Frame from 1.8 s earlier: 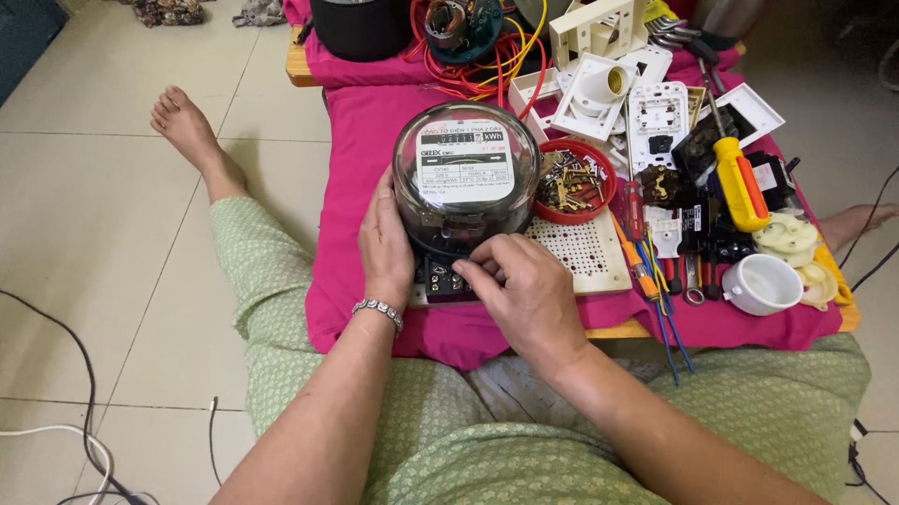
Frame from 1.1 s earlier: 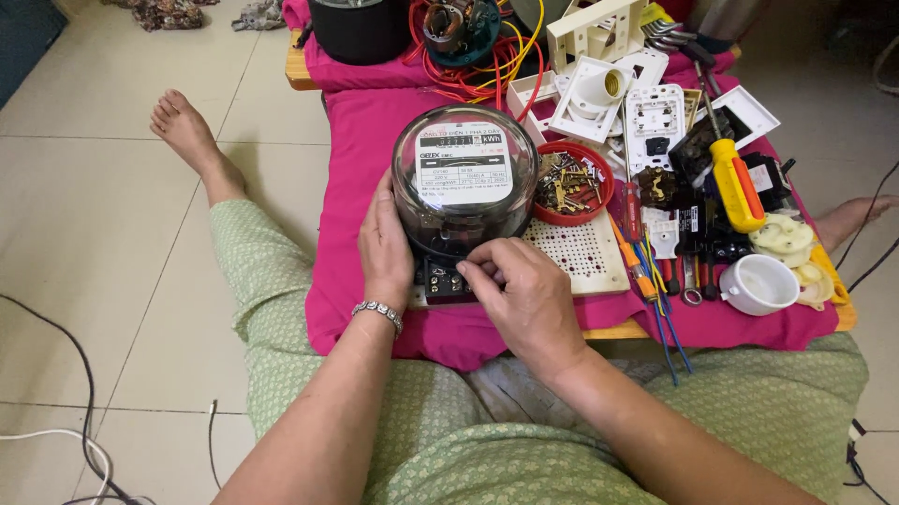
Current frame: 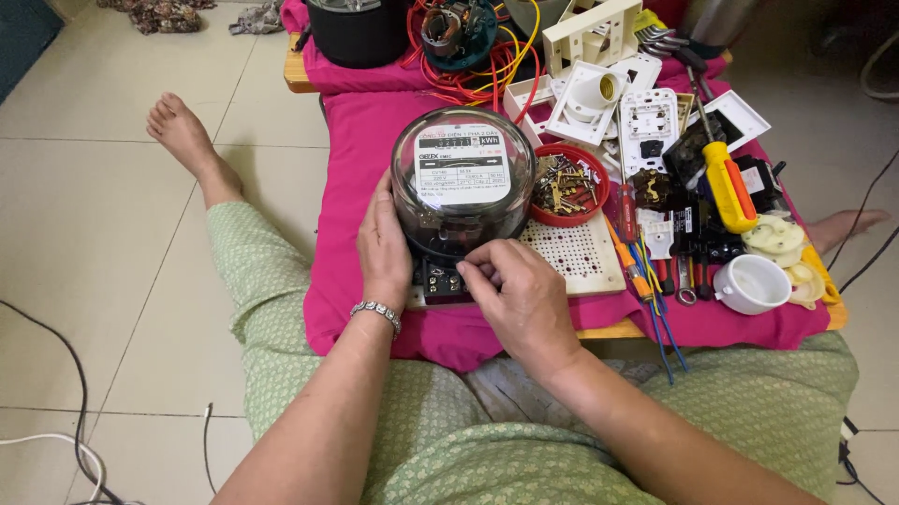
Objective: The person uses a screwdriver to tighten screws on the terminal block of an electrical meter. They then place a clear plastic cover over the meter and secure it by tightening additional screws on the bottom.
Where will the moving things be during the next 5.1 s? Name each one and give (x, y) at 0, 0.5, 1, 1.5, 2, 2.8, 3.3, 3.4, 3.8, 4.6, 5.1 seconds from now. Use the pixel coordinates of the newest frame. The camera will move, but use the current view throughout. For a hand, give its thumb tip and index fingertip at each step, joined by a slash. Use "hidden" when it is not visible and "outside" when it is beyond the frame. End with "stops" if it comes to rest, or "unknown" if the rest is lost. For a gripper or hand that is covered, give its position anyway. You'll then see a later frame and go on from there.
left hand: (383, 199)/(396, 172) (384, 196)/(398, 170) (387, 193)/(400, 165) (388, 189)/(400, 162) (387, 194)/(400, 168) (370, 160)/(408, 158) (363, 147)/(412, 155) (360, 145)/(414, 152) (379, 136)/(408, 145) (392, 144)/(412, 149) (402, 106)/(443, 141)
right hand: (465, 268)/(470, 265) (464, 265)/(475, 265) (470, 265)/(471, 261) (466, 258)/(473, 255) (473, 268)/(475, 259) (468, 272)/(474, 270) (467, 292)/(481, 280) (505, 274)/(513, 271) (601, 200)/(600, 197) (581, 218)/(579, 211) (578, 217)/(577, 216)

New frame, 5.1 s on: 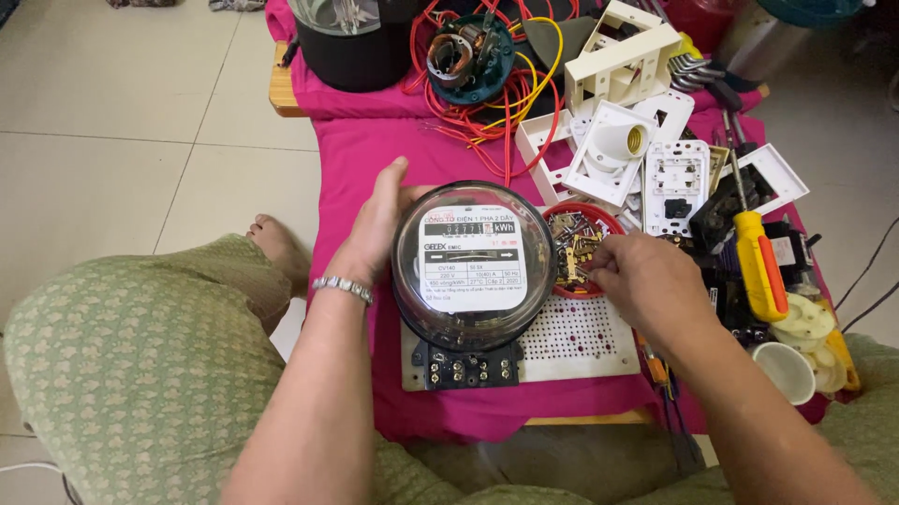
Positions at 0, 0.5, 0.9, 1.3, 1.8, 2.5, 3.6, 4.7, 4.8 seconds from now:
small metal screw: hidden hidden (599, 252) (575, 208) (482, 178) (460, 181) (453, 182) hidden hidden
left hand: (406, 160)/(450, 192) (399, 159)/(448, 196) (399, 159)/(449, 196) (394, 160)/(458, 178) (390, 159)/(455, 178) (397, 164)/(444, 198) (391, 167)/(441, 193) stops
right hand: (597, 282)/(596, 279) (606, 275)/(597, 270) (618, 265)/(604, 259) (584, 212)/(583, 201) (489, 180)/(484, 152) (469, 187)/(459, 164) (455, 190)/(453, 180) stops

